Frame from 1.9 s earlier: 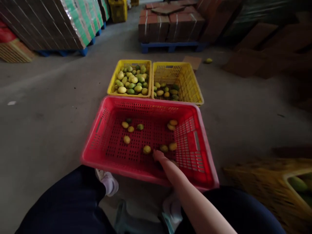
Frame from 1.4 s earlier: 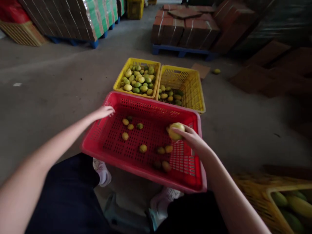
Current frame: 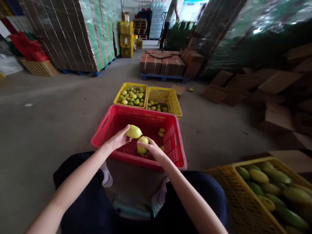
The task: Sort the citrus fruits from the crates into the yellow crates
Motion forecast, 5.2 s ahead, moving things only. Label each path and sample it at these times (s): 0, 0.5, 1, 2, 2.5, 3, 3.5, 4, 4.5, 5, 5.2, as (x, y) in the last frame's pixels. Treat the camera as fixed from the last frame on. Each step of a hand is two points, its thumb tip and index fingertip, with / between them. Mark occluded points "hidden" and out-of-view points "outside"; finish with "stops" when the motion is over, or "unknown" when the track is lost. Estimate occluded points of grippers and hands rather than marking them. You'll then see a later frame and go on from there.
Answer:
yellow-green lemon: (142, 145) (158, 147) (165, 149) (155, 130) (149, 134) (142, 140) (144, 140) (145, 141) (146, 144) (145, 142) (146, 139)
pale green lemon: (134, 132) (146, 137) (146, 138) (141, 132) (139, 137) (132, 139) (133, 140) (129, 141) (130, 141) (132, 144) (131, 142)
left hand: (132, 124)/(136, 131) (151, 142)/(149, 137) (152, 143)/(150, 137) (145, 138)/(142, 128) (140, 143)/(140, 131) (131, 135)/(133, 136) (134, 132)/(135, 134) (128, 133)/(131, 134) (128, 132)/(132, 133) (131, 133)/(137, 137) (130, 134)/(136, 135)
right hand: (137, 140)/(140, 138) (157, 141)/(157, 140) (164, 143)/(163, 139) (150, 136)/(156, 127) (145, 140)/(149, 130) (144, 134)/(141, 140) (144, 135)/(143, 136) (147, 135)/(145, 136) (147, 136)/(145, 139) (147, 136)/(143, 138) (149, 134)/(144, 134)

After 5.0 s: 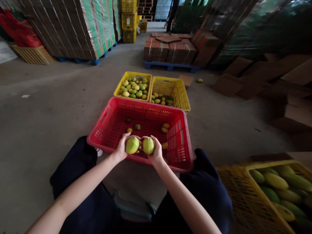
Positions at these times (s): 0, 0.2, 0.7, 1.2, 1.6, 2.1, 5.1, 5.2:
yellow-green lemon: (148, 146) (149, 142) (150, 141) (146, 133) (144, 132) (139, 133) hidden hidden
pale green lemon: (132, 145) (131, 141) (134, 141) (142, 143) (144, 142) (152, 135) (173, 95) (172, 87)
left hand: (131, 132)/(138, 137) (130, 132)/(137, 134) (135, 131)/(137, 130) (143, 131)/(147, 134) (144, 132)/(147, 134) (144, 139)/(140, 127) (122, 144)/(122, 140) (122, 144)/(121, 141)
right hand: (150, 135)/(145, 137) (152, 133)/(146, 133) (155, 133)/(149, 132) (133, 149)/(139, 137) (135, 149)/(140, 137) (142, 139)/(149, 134) (176, 99)/(174, 100) (174, 103)/(170, 103)

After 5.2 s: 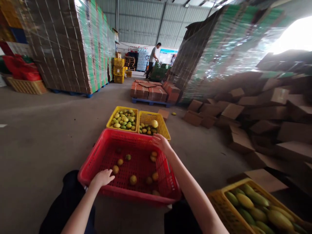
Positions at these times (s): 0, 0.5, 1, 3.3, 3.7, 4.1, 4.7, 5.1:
large round yellow-green lemon: (133, 180) (133, 180) (133, 180) (120, 153) (127, 156) (132, 151) stops
small yellow lemon: (153, 159) (153, 159) (153, 159) (139, 163) (142, 155) (143, 147) (141, 150) (141, 149)
left hand: (113, 177)/(112, 173) (119, 183)/(116, 182) (131, 178)/(130, 173) (118, 148)/(118, 148) (132, 163)/(129, 152) (138, 159)/(134, 144) (137, 158)/(135, 145) (137, 158)/(132, 143)
right hand: (156, 136)/(154, 136) (145, 158)/(144, 159) (152, 168)/(154, 168) (136, 156)/(138, 161) (141, 171)/(140, 158) (144, 157)/(146, 148) (142, 155)/(144, 146) (141, 156)/(143, 145)

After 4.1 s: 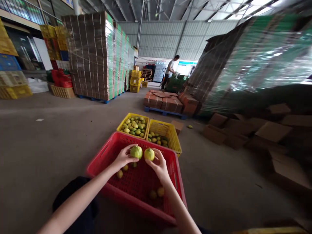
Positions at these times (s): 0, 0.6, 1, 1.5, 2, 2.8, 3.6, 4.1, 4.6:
large round yellow-green lemon: (136, 153) (137, 155) (136, 153) (139, 151) (131, 153) (130, 160) (136, 158) (138, 156) (145, 159)
small yellow lemon: (149, 155) (148, 156) (147, 155) (150, 153) (144, 161) (143, 158) (125, 153) (127, 153) (129, 157)
left hand: (140, 161)/(138, 147) (140, 161)/(139, 148) (140, 160)/(137, 146) (137, 151)/(139, 147) (129, 147)/(132, 148) (129, 151)/(131, 153) (122, 144)/(127, 146) (127, 142)/(127, 146) (128, 149)/(133, 149)
right hand: (146, 161)/(150, 152) (145, 159)/(148, 151) (144, 159)/(147, 150) (149, 151)/(150, 149) (143, 151)/(143, 155) (140, 152)/(139, 150) (128, 160)/(135, 152) (133, 157)/(139, 151) (147, 152)/(145, 151)

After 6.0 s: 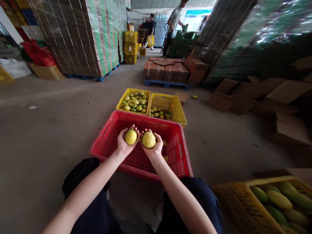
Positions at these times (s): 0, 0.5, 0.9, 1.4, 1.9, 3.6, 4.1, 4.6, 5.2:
large round yellow-green lemon: (149, 140) (150, 137) (152, 130) (151, 129) (150, 138) (169, 133) (156, 140) (167, 120) hidden
small yellow lemon: (131, 137) (133, 137) (135, 131) (136, 129) (129, 136) (147, 103) hidden hidden hidden
left hand: (129, 130)/(132, 124) (131, 132)/(136, 129) (134, 126)/(135, 125) (140, 134)/(134, 122) (129, 128)/(134, 124) (133, 100)/(136, 102) (125, 169)/(124, 165) (113, 167)/(114, 162) (118, 168)/(117, 164)
right hand: (153, 133)/(151, 130) (154, 132)/(151, 130) (155, 125)/(152, 127) (143, 134)/(155, 124) (153, 130)/(149, 129) (173, 130)/(172, 124) (159, 135)/(157, 132) (175, 117)/(171, 115) (150, 153)/(150, 153)

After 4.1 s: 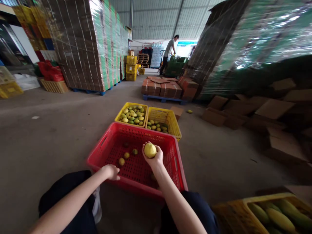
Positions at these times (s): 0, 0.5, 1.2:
large round yellow-green lemon: (150, 150) (160, 131) hidden
left hand: (119, 180)/(119, 177) (108, 177)/(109, 173) (112, 179)/(112, 175)
right hand: (153, 146)/(151, 142) (167, 129)/(163, 127) (145, 163)/(144, 163)

